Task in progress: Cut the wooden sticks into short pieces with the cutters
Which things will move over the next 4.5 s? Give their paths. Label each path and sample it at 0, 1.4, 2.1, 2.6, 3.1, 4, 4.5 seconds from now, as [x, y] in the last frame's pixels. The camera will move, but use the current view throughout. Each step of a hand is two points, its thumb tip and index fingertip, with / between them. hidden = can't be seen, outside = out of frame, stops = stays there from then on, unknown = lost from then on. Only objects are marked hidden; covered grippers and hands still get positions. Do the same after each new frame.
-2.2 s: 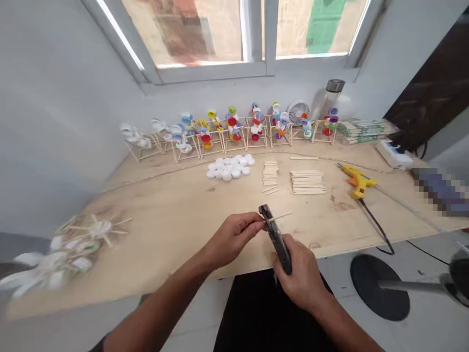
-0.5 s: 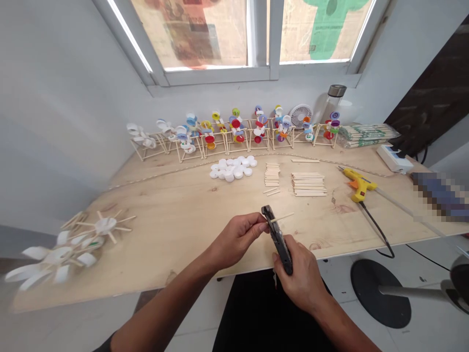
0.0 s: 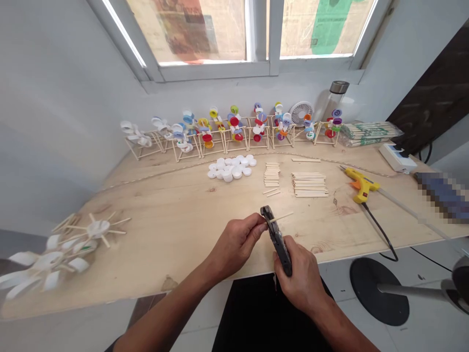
black cutters: [277, 241] [281, 249] [280, 251] [280, 249] [278, 248] [275, 238] [275, 242]
thin wooden stick: [278, 218] [282, 232] [281, 234] [282, 230] [279, 227] [275, 214] [276, 220]
left hand: [265, 227]/[266, 237] [271, 238]/[270, 253] [268, 240]/[266, 254] [269, 239]/[273, 250] [267, 234]/[270, 247] [262, 221]/[265, 232] [261, 231]/[261, 239]

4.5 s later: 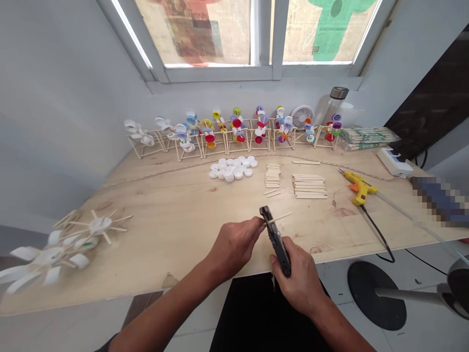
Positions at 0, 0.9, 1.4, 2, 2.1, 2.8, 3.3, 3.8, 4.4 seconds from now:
black cutters: [276, 242] [274, 242] [276, 234] [304, 231] [315, 230] [321, 232] [319, 233] stops
thin wooden stick: [277, 219] [275, 219] [258, 216] [269, 213] [273, 210] hidden hidden hidden hidden
left hand: [262, 229]/[262, 237] [262, 227]/[262, 238] [257, 219]/[260, 227] [271, 215]/[271, 222] [275, 213]/[274, 219] [287, 198]/[284, 199] [274, 195]/[274, 193] [274, 195]/[270, 194] [268, 194]/[267, 196]
right hand: [277, 259]/[277, 258] [277, 259]/[276, 258] [274, 250]/[277, 251] [292, 247]/[289, 242] [301, 243]/[297, 237] [309, 243]/[304, 239] [306, 245]/[302, 240] stops

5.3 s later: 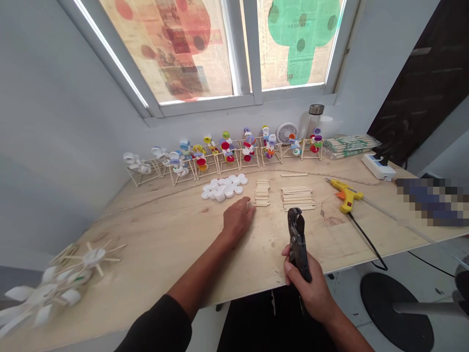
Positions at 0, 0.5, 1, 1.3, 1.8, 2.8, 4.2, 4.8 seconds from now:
left hand: [253, 208]/[250, 202] [255, 210]/[254, 206] [255, 209]/[254, 205] [255, 209]/[254, 209] [263, 210]/[263, 206] [263, 206]/[265, 201] [264, 207]/[270, 199] [265, 208]/[271, 201]

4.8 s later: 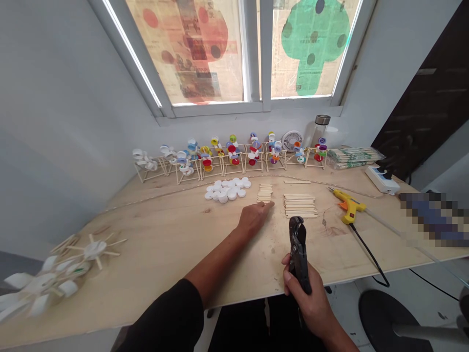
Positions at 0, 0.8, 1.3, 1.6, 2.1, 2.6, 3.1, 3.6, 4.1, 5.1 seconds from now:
black cutters: [298, 256] [298, 256] [298, 256] [303, 259] [303, 260] [302, 261] [302, 259] [301, 259] [302, 258] [310, 224]
long wooden stick: hidden hidden [302, 217] [302, 217] [307, 219] [278, 231] [283, 228] [280, 228] [281, 231] [275, 251]
left hand: [267, 213]/[273, 206] [261, 213]/[263, 207] [264, 213]/[264, 213] [283, 221]/[284, 220] [292, 224]/[292, 223] [261, 234]/[264, 232] [271, 227]/[276, 220] [269, 232]/[268, 231] [269, 234]/[270, 236] [273, 260]/[269, 262]
right hand: [286, 272]/[284, 267] [286, 274]/[284, 267] [285, 273]/[283, 267] [289, 276]/[285, 268] [290, 279]/[286, 269] [288, 280]/[285, 270] [288, 281]/[285, 270] [289, 279]/[286, 270] [288, 278]/[286, 269] [285, 236]/[290, 229]

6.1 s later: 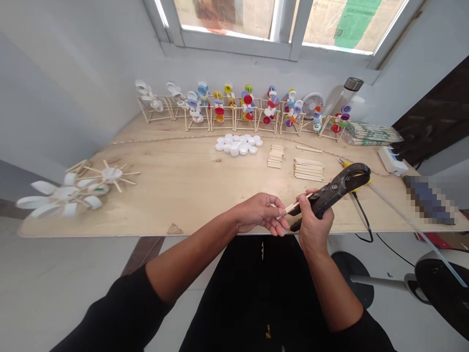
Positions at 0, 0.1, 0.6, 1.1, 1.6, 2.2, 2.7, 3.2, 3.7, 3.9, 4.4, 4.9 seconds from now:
black cutters: [333, 192] [334, 192] [335, 192] [332, 210] [294, 233] [293, 227] [290, 229] [290, 229] [290, 226] [290, 216] [285, 204] [282, 203]
long wooden stick: [295, 204] [295, 205] [295, 205] [287, 194] [291, 198] [293, 205] [290, 208] [290, 207] [293, 203] [295, 191] [291, 180] [290, 177]
left hand: [292, 213]/[284, 215] [293, 214]/[284, 216] [291, 214]/[285, 216] [280, 204]/[272, 206] [279, 208]/[275, 210] [274, 210]/[277, 217] [277, 211]/[277, 218] [278, 210]/[276, 217] [274, 206]/[274, 211] [275, 195]/[280, 197] [276, 186]/[279, 187] [275, 181]/[279, 183]
right hand: [303, 197]/[308, 193] [303, 197]/[308, 193] [303, 196]/[308, 193] [310, 217]/[309, 208] [283, 250]/[280, 240] [281, 243]/[279, 238] [279, 244]/[278, 239] [279, 243]/[278, 240] [281, 237]/[283, 243] [282, 226]/[283, 229] [277, 213]/[277, 216] [276, 211]/[275, 214]

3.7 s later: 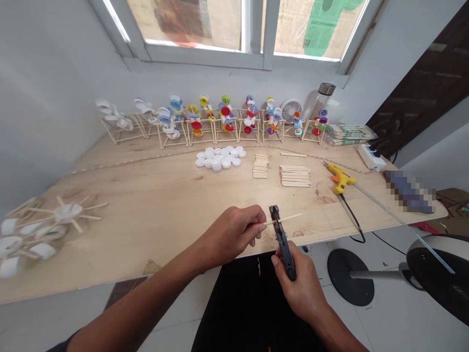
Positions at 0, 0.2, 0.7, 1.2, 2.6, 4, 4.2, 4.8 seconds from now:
black cutters: [282, 242] [281, 232] [274, 219] [272, 217] [273, 213] [269, 225] [268, 221] [266, 212]
long wooden stick: [281, 220] [282, 207] [277, 195] [276, 191] [270, 194] [273, 203] [270, 199] [268, 191]
left hand: [262, 227]/[263, 233] [262, 215]/[267, 216] [261, 204]/[266, 203] [260, 198]/[265, 198] [264, 199]/[263, 202] [263, 209]/[261, 220] [261, 205]/[260, 216] [253, 199]/[255, 198]
right hand: [274, 258]/[277, 263] [274, 246]/[275, 248] [267, 231]/[268, 234] [266, 228]/[266, 231] [267, 230]/[267, 233] [267, 241]/[265, 236] [267, 236]/[267, 236] [262, 228]/[264, 231]

